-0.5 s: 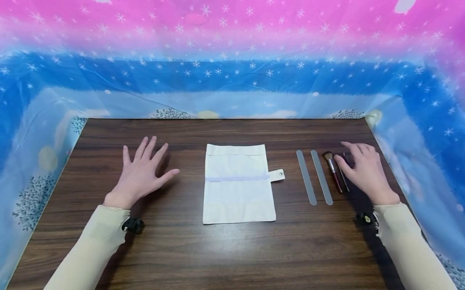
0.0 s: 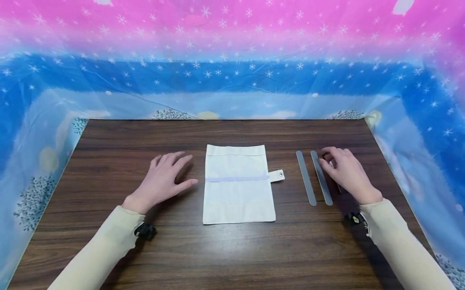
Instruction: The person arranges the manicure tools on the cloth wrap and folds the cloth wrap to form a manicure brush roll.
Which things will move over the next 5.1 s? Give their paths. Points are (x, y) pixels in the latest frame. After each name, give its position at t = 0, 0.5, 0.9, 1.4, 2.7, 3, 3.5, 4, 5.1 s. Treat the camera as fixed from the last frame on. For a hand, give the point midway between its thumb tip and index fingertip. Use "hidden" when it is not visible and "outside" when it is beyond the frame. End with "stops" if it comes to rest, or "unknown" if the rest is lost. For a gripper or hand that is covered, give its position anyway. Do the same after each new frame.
gray nail file: (306, 178) (306, 178) (306, 178) (306, 179) (302, 174) (297, 166) (280, 154) (258, 146) (223, 146)
left hand: (192, 168) (207, 177) stops
right hand: (313, 156) (299, 162) (295, 163) (295, 162) (291, 156) (287, 148) (271, 136) (252, 130) (224, 129)

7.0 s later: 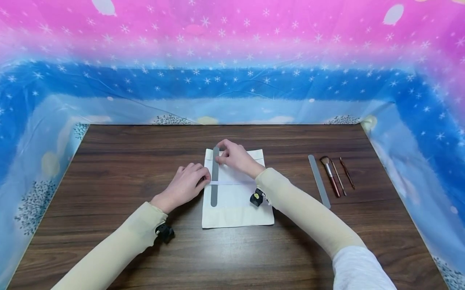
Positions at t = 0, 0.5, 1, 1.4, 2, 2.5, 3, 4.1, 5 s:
gray nail file: (215, 176) (215, 182) (215, 187) (215, 189) (215, 190) (213, 196) stops
left hand: (206, 180) (206, 180) (206, 180) (206, 180) (206, 181) (208, 182) (215, 182) (220, 183) (220, 182)
right hand: (212, 152) (213, 159) (213, 164) (213, 167) (212, 168) (215, 167) (228, 165) (281, 164) (307, 167)

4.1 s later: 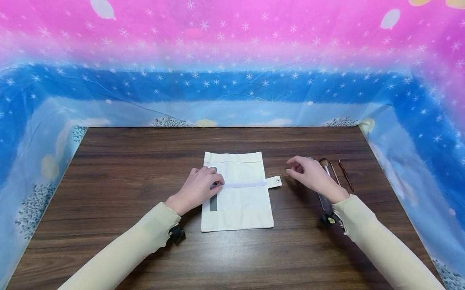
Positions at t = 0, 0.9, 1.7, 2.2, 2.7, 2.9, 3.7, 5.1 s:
gray nail file: (324, 201) (317, 184) (313, 184) (310, 183) (306, 183) (306, 183) (291, 171) (246, 152)
right hand: (280, 166) (306, 169) (303, 169) (299, 169) (296, 168) (295, 167) (284, 152) (246, 135)

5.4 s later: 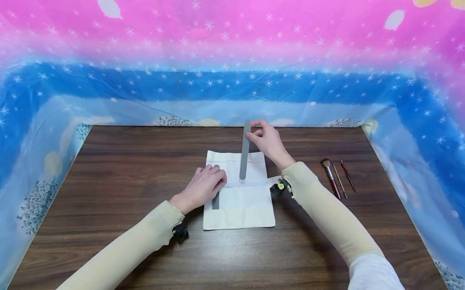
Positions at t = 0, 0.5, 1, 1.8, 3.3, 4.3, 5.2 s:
gray nail file: (245, 151) (239, 151) (234, 155) (231, 167) (230, 187) (230, 190) (230, 196)
right hand: (244, 130) (238, 128) (232, 132) (228, 144) (226, 165) (230, 168) (262, 166)

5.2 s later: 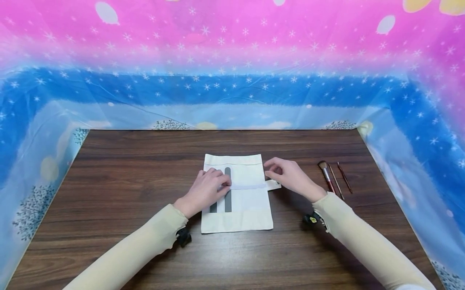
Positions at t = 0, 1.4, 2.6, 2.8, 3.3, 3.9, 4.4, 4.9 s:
fluffy brush with red handle: (328, 179) (329, 181) (312, 176) (307, 174) (292, 168) (270, 163) (251, 160) (242, 163)
right hand: (259, 169) (317, 169) (302, 166) (297, 164) (283, 159) (262, 154) (247, 152) (239, 153)

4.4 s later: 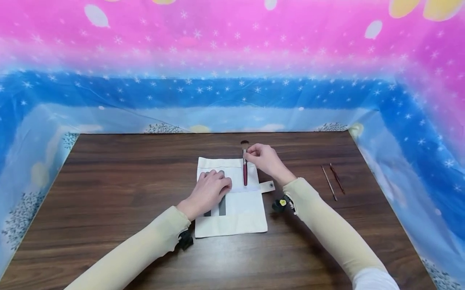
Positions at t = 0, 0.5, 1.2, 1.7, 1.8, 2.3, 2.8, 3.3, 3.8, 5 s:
fluffy brush with red handle: (245, 163) (236, 165) (233, 171) (234, 176) (233, 178) (233, 186) (233, 188) (234, 192) (234, 196) (233, 196)
right hand: (241, 154) (233, 156) (229, 159) (229, 164) (229, 166) (229, 174) (230, 173) (230, 176) (231, 179) (275, 172)

